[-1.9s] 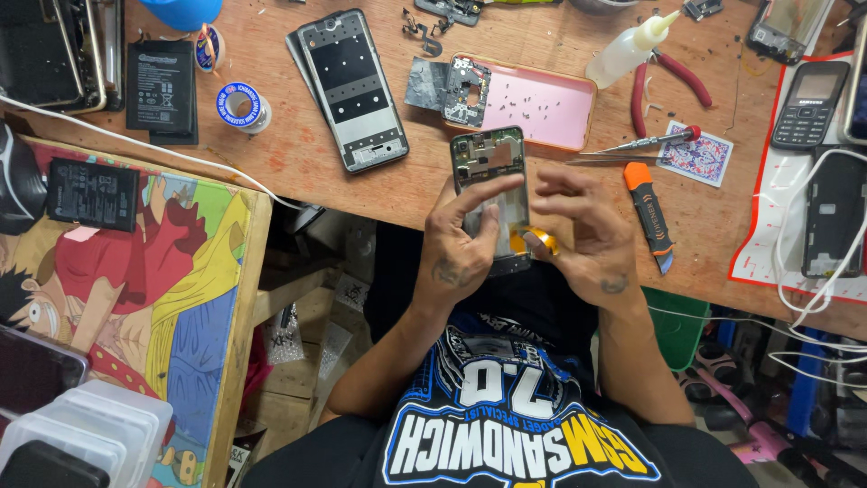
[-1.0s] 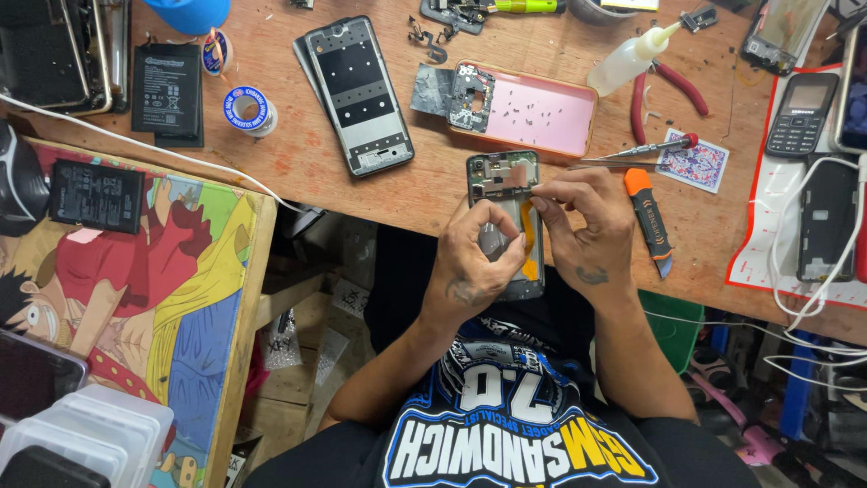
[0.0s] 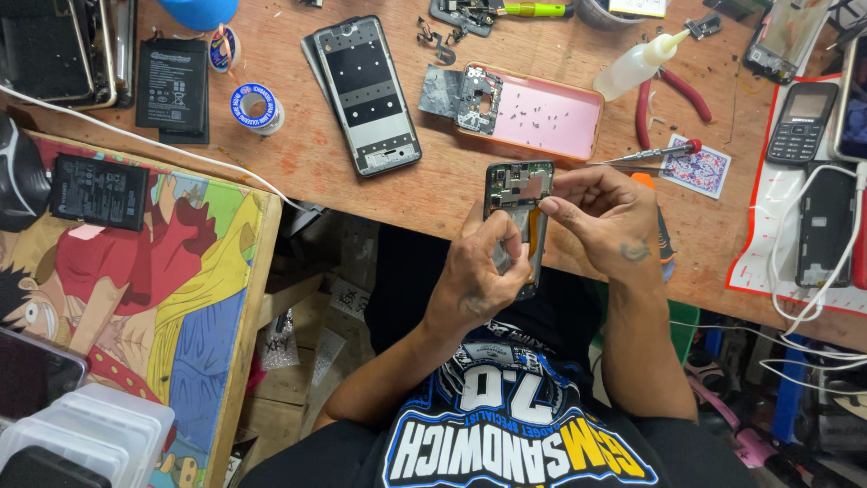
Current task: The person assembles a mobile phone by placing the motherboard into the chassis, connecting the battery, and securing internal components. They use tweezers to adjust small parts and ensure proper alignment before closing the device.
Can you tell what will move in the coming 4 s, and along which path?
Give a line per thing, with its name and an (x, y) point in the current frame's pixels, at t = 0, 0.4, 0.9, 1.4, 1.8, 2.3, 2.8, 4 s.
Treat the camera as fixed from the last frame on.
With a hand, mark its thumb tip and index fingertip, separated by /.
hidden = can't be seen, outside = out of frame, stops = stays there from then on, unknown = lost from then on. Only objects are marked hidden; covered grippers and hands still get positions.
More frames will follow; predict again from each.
left hand: (524, 254)/(510, 253) (524, 258)/(513, 255) (525, 254)/(520, 234) (529, 212)/(508, 186) (530, 214)/(508, 190) (527, 216)/(507, 192) (518, 205)/(512, 181) (502, 202)/(501, 183)
right hand: (548, 202)/(556, 181) (548, 204)/(555, 179) (550, 206)/(556, 181) (542, 211)/(550, 187) (541, 215)/(545, 192) (541, 217)/(547, 192) (544, 203)/(546, 176) (524, 221)/(539, 218)

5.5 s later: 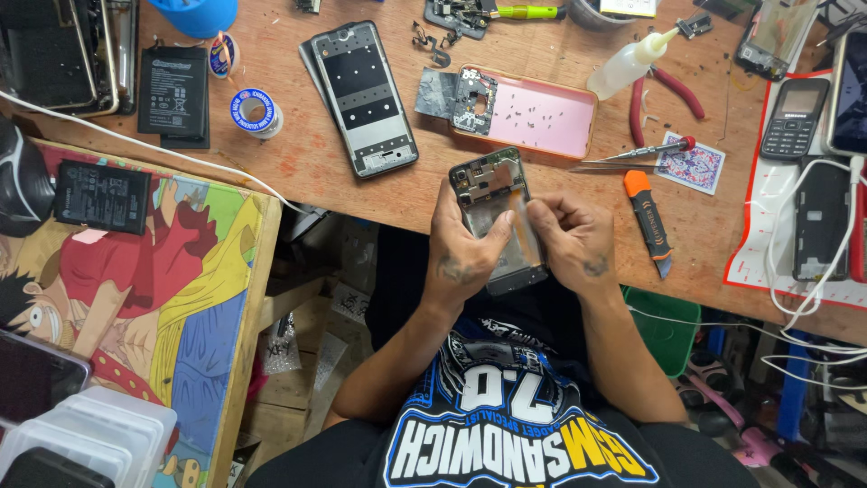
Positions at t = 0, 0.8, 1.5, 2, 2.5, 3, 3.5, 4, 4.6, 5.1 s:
opened smartphone chassis with motherboard: (500, 220) (505, 216) (504, 199) (501, 195) (503, 196) (516, 194) (528, 203) (528, 203) (526, 207) (520, 210)
silver phone battery with yellow edges and green sticker: (626, 7) (626, 7) (626, 7) outside (594, 104) (560, 220) (539, 226) (539, 225) (536, 223) (528, 225)
left hand: (511, 213)/(492, 178) (514, 209)/(511, 185) (500, 201)/(508, 188) (493, 195)/(506, 182) (488, 206)/(504, 181) (501, 209)/(521, 182) (512, 214)/(530, 190) (533, 212)/(536, 197) (527, 213)/(533, 199) (523, 212)/(529, 200)
right hand: (525, 210)/(523, 200) (533, 194)/(536, 198) (717, 60)/(708, 62) outside unknown

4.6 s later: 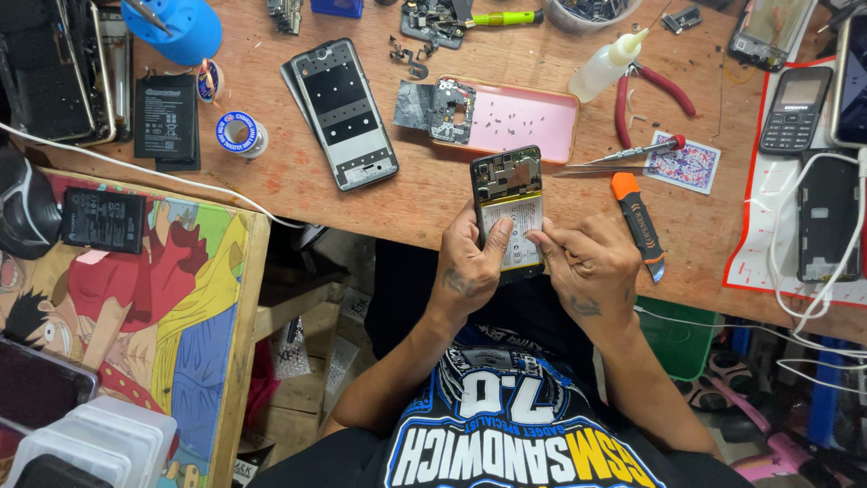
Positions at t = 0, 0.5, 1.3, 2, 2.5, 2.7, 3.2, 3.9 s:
opened smartphone chassis with motherboard: (509, 214) (505, 217) (524, 238) (520, 238) stops
silver phone battery with yellow edges and green sticker: (513, 232) (508, 233) (523, 255) (518, 255) (516, 261) stops
left hand: (511, 220)/(517, 205) (506, 219)/(513, 207) (523, 241)/(529, 222) (518, 242)/(526, 221) (508, 223)/(522, 236) (507, 222)/(520, 240) (506, 224)/(517, 225) (507, 228)/(519, 235)
right hand: (535, 235)/(546, 222) (525, 236)/(545, 212) (540, 220)/(539, 207) (536, 219)/(535, 208) stops

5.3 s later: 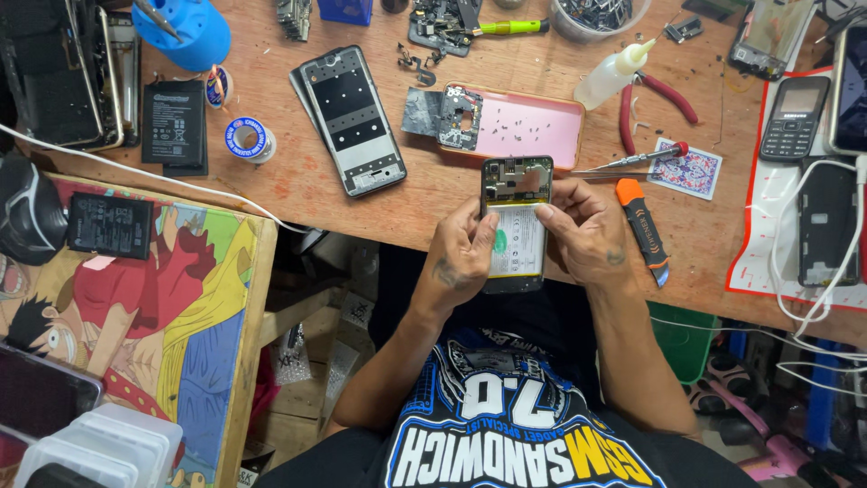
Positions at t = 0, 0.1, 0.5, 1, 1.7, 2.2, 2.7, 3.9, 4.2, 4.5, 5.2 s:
opened smartphone chassis with motherboard: (515, 224) (516, 221) (521, 194) (528, 193) (510, 177) (509, 166) (523, 172) (502, 200) (529, 201) (551, 209) (543, 209)
silver phone battery with yellow edges and green sticker: (515, 241) (516, 236) (520, 210) (528, 208) (512, 191) (512, 175) (521, 186) (506, 215) (531, 216) (553, 223) (546, 223)
left hand: (497, 214)/(511, 216) (497, 208)/(511, 210) (500, 211)/(507, 215) (504, 217)/(512, 212) (493, 211)/(499, 212) (496, 214)/(502, 209) (498, 224)/(504, 219) (482, 194)/(496, 197) (522, 225)/(529, 221) (541, 234)/(549, 231) (538, 249)/(541, 239)
right hand: (542, 209)/(540, 190) (547, 204)/(543, 186) (554, 203)/(540, 191) (557, 205)/(542, 198) (539, 216)/(523, 208) (554, 202)/(525, 190) (545, 216)/(535, 214) (542, 219)/(528, 213) (563, 222)/(551, 214) (583, 231)/(570, 223) (577, 236)/(561, 221)

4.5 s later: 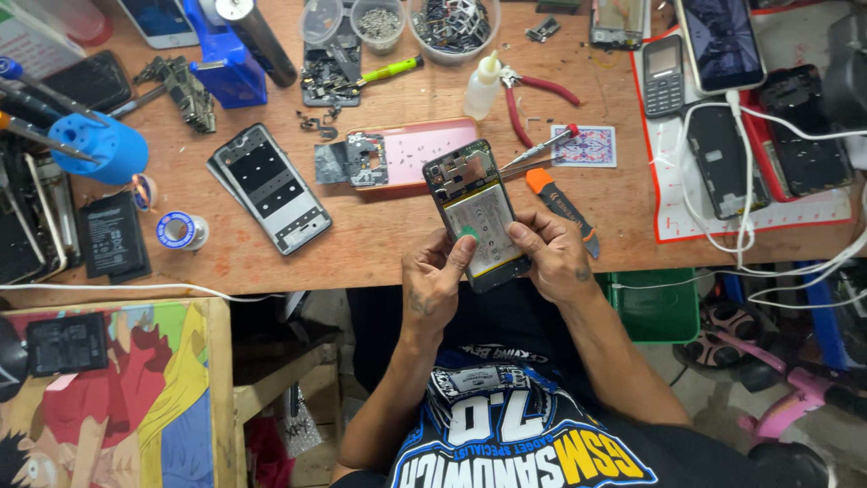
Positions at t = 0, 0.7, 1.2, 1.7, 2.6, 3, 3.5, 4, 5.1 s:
opened smartphone chassis with motherboard: (477, 216) (471, 217) (472, 241) (457, 225) (476, 221) (462, 215) (464, 205) (446, 204) (409, 216)
silver phone battery with yellow edges and green sticker: (482, 228) (477, 229) (478, 254) (465, 237) hidden hidden hidden hidden hidden
left hand: (469, 241)/(479, 235) (472, 255)/(476, 245) (489, 281)/(490, 271) (449, 249)/(456, 236) (431, 193)/(435, 199) (420, 178)/(423, 195) (430, 192)/(437, 187) (444, 226)/(445, 223) (411, 243)/(413, 243)
right hand: (514, 227)/(502, 222) (509, 233)/(495, 223) (515, 263)/(507, 255) (494, 251)/(497, 220) (522, 245)/(474, 220) (511, 233)/(492, 222) (506, 229)/(492, 221) (503, 226)/(484, 213) (531, 158)/(540, 177)

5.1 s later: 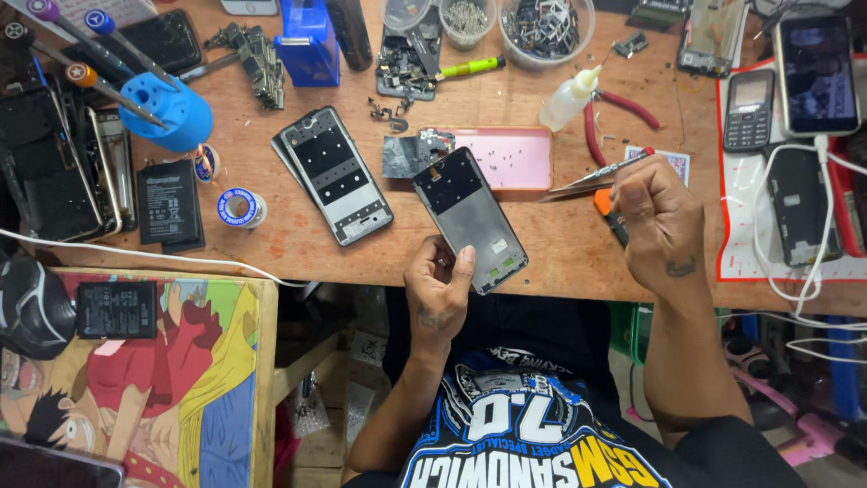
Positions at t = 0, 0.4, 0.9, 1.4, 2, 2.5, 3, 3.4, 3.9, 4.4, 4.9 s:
opened smartphone chassis with motherboard: (470, 221) (441, 213) (443, 214) (440, 214) (470, 210) (494, 216) (459, 247) (456, 248) (478, 249) (491, 252) (494, 261)
silver phone battery with yellow edges and green sticker: hidden hidden hidden hidden hidden hidden (467, 255) (461, 260) (482, 261) (493, 264) (498, 276)
left hand: (469, 248)/(469, 248) (448, 245)/(450, 243) (450, 245)/(452, 239) (448, 246)/(450, 239) (461, 239)/(469, 231) (473, 234)/(480, 225) (468, 238)/(475, 216) (451, 239)/(472, 217) (458, 232)/(476, 225) (464, 248)/(479, 251) (472, 264)/(484, 262)
right hand: (618, 182)/(619, 201) (517, 108)/(515, 106) (474, 3)/(483, 0) (476, 3)/outside (521, 218)/(512, 197) (529, 251)/(517, 234) (483, 315)/(480, 279) (497, 283)/(492, 258) (510, 243)/(502, 239) (528, 236)/(515, 224) (529, 223)/(518, 211)

